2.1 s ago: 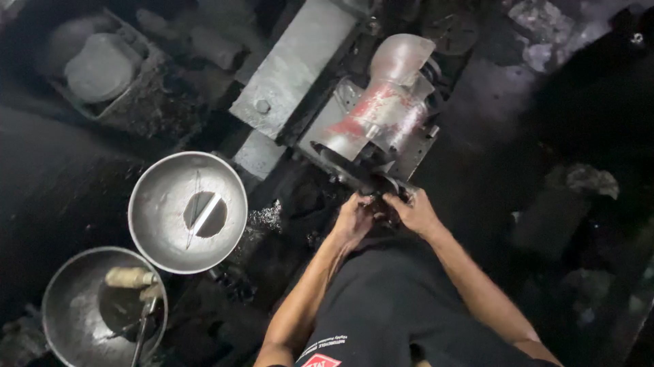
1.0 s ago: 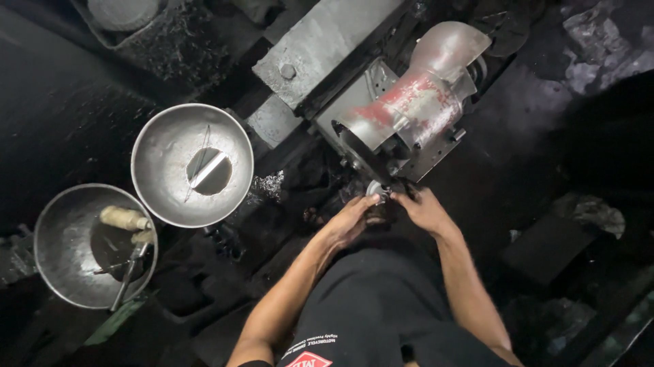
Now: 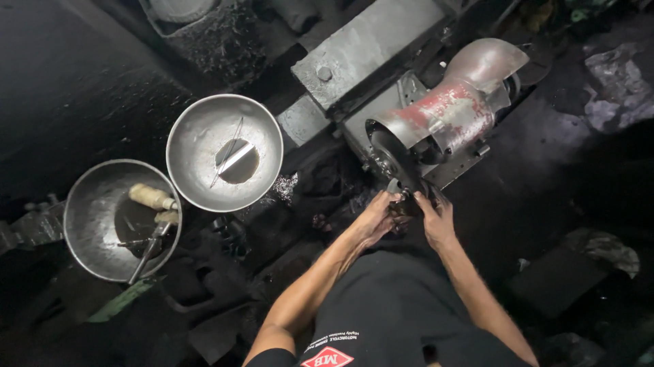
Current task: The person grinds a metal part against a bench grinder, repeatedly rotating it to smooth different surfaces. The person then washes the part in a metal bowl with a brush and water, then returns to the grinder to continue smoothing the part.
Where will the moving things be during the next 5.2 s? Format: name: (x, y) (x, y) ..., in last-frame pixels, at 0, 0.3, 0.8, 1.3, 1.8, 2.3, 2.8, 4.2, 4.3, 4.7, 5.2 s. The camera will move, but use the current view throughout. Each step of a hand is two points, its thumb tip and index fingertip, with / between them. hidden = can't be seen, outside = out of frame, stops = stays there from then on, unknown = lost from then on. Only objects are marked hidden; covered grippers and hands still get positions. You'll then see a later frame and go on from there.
left hand: (396, 195)/(399, 193) (391, 196)/(396, 195) (394, 211)/(398, 200) (393, 178)/(403, 185) (390, 173)/(405, 182) (390, 190)/(403, 205) (384, 190)/(393, 196) (393, 194)/(401, 196) (394, 200)/(401, 192) (393, 187)/(402, 190) (406, 206)/(404, 193)
right hand: (417, 196)/(417, 188) (411, 196)/(410, 190) (415, 214)/(414, 196) (415, 195)/(417, 184) (413, 192)/(417, 187) (408, 208)/(407, 209) (407, 208)/(410, 205) (412, 211)/(415, 198) (411, 210)/(416, 196) (416, 200)/(416, 189) (418, 206)/(417, 189)

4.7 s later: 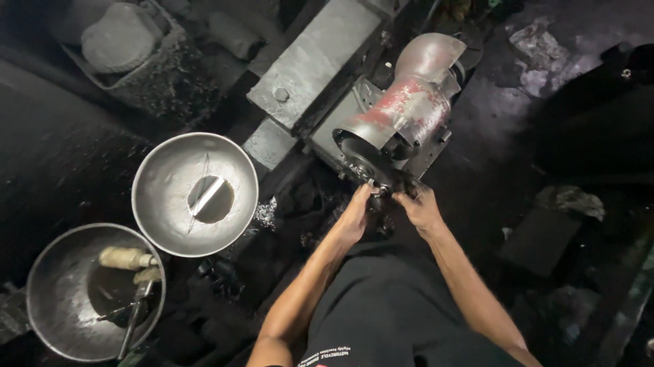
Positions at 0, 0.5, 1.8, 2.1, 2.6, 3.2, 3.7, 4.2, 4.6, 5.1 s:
left hand: (371, 188)/(381, 188) (388, 204)/(384, 191) (376, 188)/(385, 190) (386, 193)/(390, 189) (366, 178)/(387, 185) (365, 182)/(381, 191) (369, 181)/(383, 188) (373, 191)/(383, 197) (370, 193)/(382, 198) (392, 200)/(394, 189)
right hand: (396, 195)/(394, 184) (399, 200)/(395, 184) (399, 191)/(397, 185) (404, 195)/(402, 181) (395, 194)/(396, 189) (390, 198)/(390, 184) (392, 193)/(392, 182) (395, 205)/(396, 188) (389, 205)/(388, 199) (407, 199)/(406, 185)

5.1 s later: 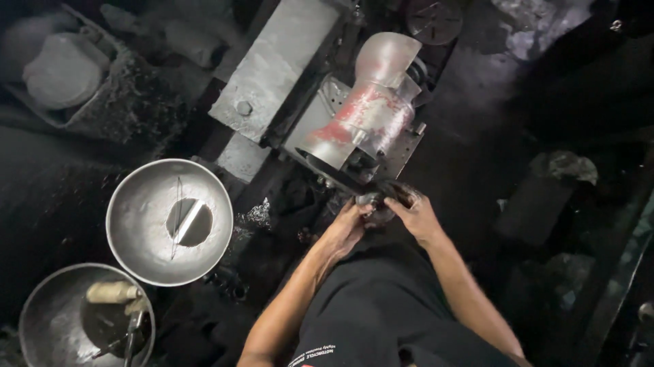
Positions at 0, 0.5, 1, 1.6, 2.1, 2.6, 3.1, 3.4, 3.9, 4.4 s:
round metal part with shaft: (378, 202) (365, 195) (379, 205) (369, 194) stops
left hand: (371, 205)/(373, 192) (350, 194)/(362, 192) (372, 211)/(372, 195) (358, 194)/(365, 186) (353, 183)/(354, 191) (350, 183)/(362, 185) (353, 184)/(368, 186) (354, 182)/(366, 186) (356, 190)/(370, 189) (355, 184)/(371, 183)
right hand: (387, 202)/(386, 186) (374, 190)/(370, 184) (391, 203)/(388, 193) (377, 189)/(375, 179) (374, 195)/(372, 177) (373, 192)/(374, 181) (376, 197)/(377, 181) (375, 195)/(376, 188) (380, 203)/(380, 191) (378, 191)/(379, 178)

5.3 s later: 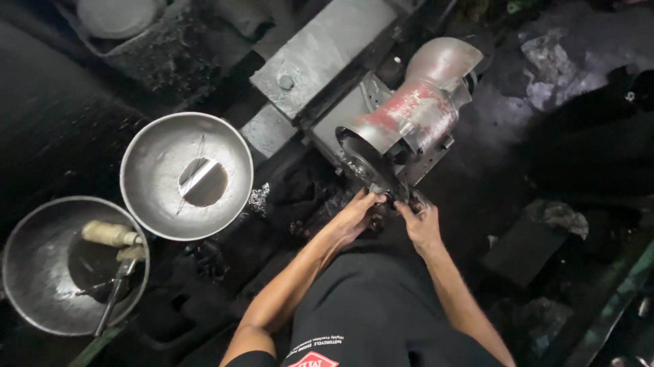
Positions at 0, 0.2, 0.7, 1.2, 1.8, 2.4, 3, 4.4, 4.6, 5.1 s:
round metal part with shaft: (389, 202) (385, 197) (381, 195) (395, 202) (387, 189) (396, 197) (390, 187) (384, 185) (384, 187) (397, 203)
left hand: (381, 199)/(383, 189) (373, 190)/(380, 191) (374, 192)/(381, 187) (381, 196)/(384, 190) (375, 184)/(382, 180) (379, 190)/(395, 191) (371, 177)/(392, 181) (369, 170)/(389, 173) (371, 175)/(387, 178) (385, 201)/(391, 199)
right hand: (397, 205)/(398, 196) (392, 202)/(392, 193) (389, 197)/(389, 193) (401, 203)/(403, 192) (393, 190)/(395, 183) (398, 207)/(399, 191) (391, 194)/(400, 193) (383, 190)/(382, 170) (383, 194)/(383, 172) (391, 215)/(398, 197)

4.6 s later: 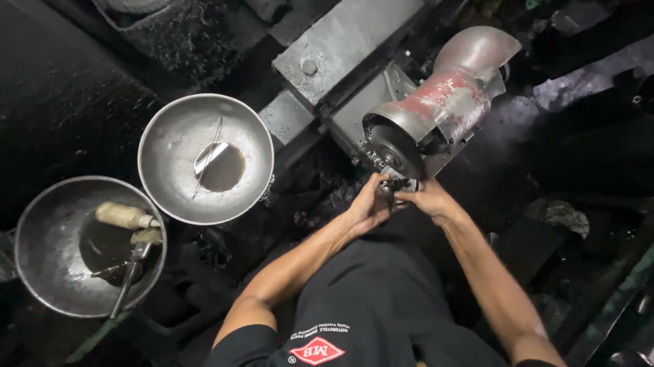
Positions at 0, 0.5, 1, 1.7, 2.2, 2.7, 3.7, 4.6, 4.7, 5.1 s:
round metal part with shaft: (400, 189) (412, 207) (401, 198) (412, 191) (415, 203) (421, 195) (416, 206) (405, 209) (410, 212) (419, 202)
left hand: (387, 176)/(402, 180) (400, 203)/(405, 201) (389, 188)/(403, 194) (402, 187)/(407, 186) (404, 202)/(411, 200) (408, 195)/(415, 199) (409, 208)/(413, 198) (403, 214)/(405, 203) (405, 214)/(410, 203) (409, 198)/(412, 191)
right hand: (398, 196)/(398, 174) (405, 218)/(413, 200) (403, 206)/(404, 181) (414, 200)/(410, 175) (413, 213)/(418, 191) (425, 200)/(424, 185) (423, 205)/(425, 193) (415, 211)/(410, 206) (420, 209)/(415, 202) (426, 204)/(424, 192)

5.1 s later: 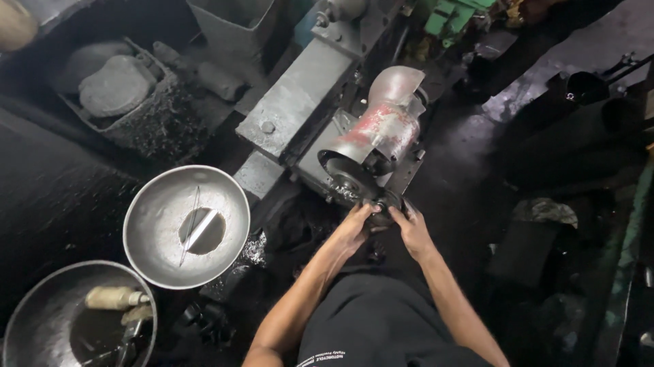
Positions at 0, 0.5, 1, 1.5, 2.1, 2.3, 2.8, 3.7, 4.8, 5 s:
left hand: (374, 208)/(376, 202) (364, 205)/(369, 203) (380, 206)/(381, 199) (367, 206)/(372, 204) (362, 198)/(375, 199) (362, 200)/(374, 201) (367, 206)/(377, 204) (374, 218)/(381, 215) (371, 206)/(383, 207) (365, 198)/(377, 203)
right hand: (391, 210)/(387, 200) (381, 204)/(379, 195) (398, 207)/(396, 193) (385, 207)/(382, 201) (382, 207)/(382, 187) (378, 206)/(379, 190) (384, 223)/(383, 201) (389, 228)/(386, 210) (384, 227)/(386, 210) (383, 215)/(380, 207)

